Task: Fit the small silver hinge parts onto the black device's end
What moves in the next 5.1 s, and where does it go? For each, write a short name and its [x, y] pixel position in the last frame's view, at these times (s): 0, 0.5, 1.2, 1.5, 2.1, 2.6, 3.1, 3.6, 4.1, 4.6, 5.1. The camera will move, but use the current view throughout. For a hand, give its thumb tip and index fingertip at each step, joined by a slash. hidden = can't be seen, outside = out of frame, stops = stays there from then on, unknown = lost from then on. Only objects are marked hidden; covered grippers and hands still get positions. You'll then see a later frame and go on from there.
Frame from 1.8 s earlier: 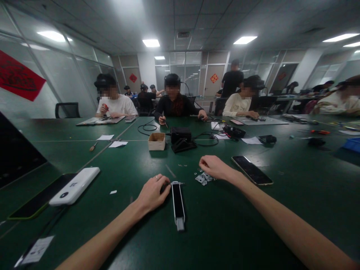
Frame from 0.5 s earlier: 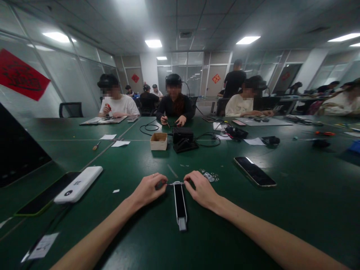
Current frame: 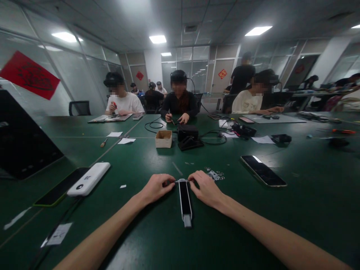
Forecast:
right hand: [191, 182]/[188, 183] [191, 183]/[187, 183] [211, 167]/[206, 168] [210, 168]/[209, 170] [194, 178]/[191, 179] [192, 183]/[187, 182] [192, 183]/[187, 181] [191, 181]/[187, 181] [205, 176]/[201, 167] [263, 162]/[258, 160] [269, 169]/[266, 162]

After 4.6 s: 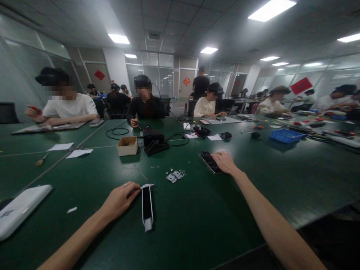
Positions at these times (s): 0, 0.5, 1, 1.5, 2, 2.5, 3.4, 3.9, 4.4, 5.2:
right hand: [213, 157]/[211, 156] [218, 162]/[217, 156] [181, 171]/[179, 166] [168, 171]/[168, 170] [178, 169]/[173, 167] [184, 172]/[181, 173] [182, 173]/[181, 175] [181, 173]/[181, 175] [182, 171]/[182, 174] [157, 186]/[152, 186]

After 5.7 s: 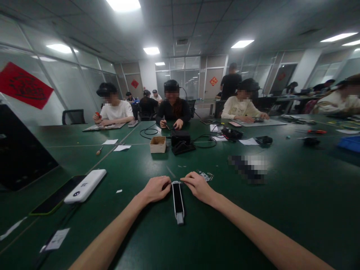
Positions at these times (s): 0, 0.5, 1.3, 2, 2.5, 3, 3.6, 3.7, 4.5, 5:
right hand: [185, 182]/[179, 180] [185, 183]/[180, 180] [184, 182]/[181, 182] [185, 182]/[181, 180] [186, 179]/[183, 178] [186, 180]/[182, 180] [184, 183]/[180, 181] [184, 184]/[180, 181] [188, 183]/[183, 181] [193, 182]/[179, 175]

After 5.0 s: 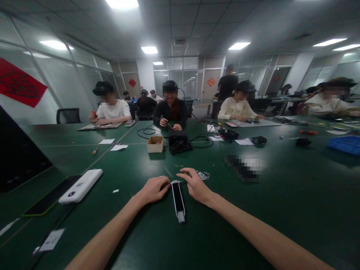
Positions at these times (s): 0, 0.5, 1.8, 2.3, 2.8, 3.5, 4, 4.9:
right hand: [190, 182]/[176, 175] [181, 184]/[175, 171] [207, 172]/[205, 173] [185, 179]/[182, 180] [186, 180]/[182, 181] [184, 180]/[180, 180] [184, 182]/[181, 181] [181, 185]/[181, 183]

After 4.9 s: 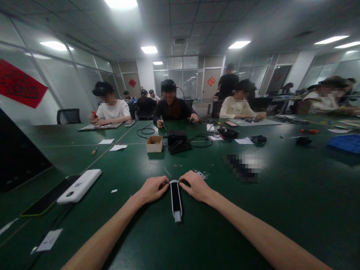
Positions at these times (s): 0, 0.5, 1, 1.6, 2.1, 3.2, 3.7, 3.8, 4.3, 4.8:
right hand: [180, 184]/[179, 183] [180, 184]/[178, 182] [180, 184]/[179, 182] [180, 184]/[178, 181] [181, 184]/[179, 181] [208, 174]/[207, 175] stops

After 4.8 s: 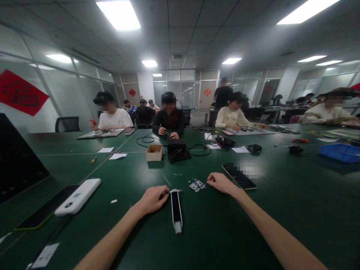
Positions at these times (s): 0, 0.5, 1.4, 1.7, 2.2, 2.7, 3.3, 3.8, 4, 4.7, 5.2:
small silver hinge part: hidden hidden hidden hidden hidden hidden hidden [210, 186] [209, 185] [175, 193] [177, 194]
left hand: [168, 196]/[169, 195] [168, 195]/[169, 195] [168, 195]/[169, 195] [168, 195]/[169, 196] [168, 195]/[170, 196] [170, 196]/[171, 196] [171, 196]/[171, 197] [171, 196]/[171, 197] [170, 196]/[171, 196] [172, 195]/[173, 194] [175, 195]/[177, 194]
right hand: [208, 181]/[208, 182] [208, 184]/[207, 183] [184, 191]/[178, 190] [183, 192]/[179, 190] [182, 192]/[180, 192] [182, 195]/[180, 192] [203, 178]/[201, 177] [212, 185]/[211, 188] [212, 186]/[210, 188] [180, 197]/[177, 197] [179, 194]/[177, 196]

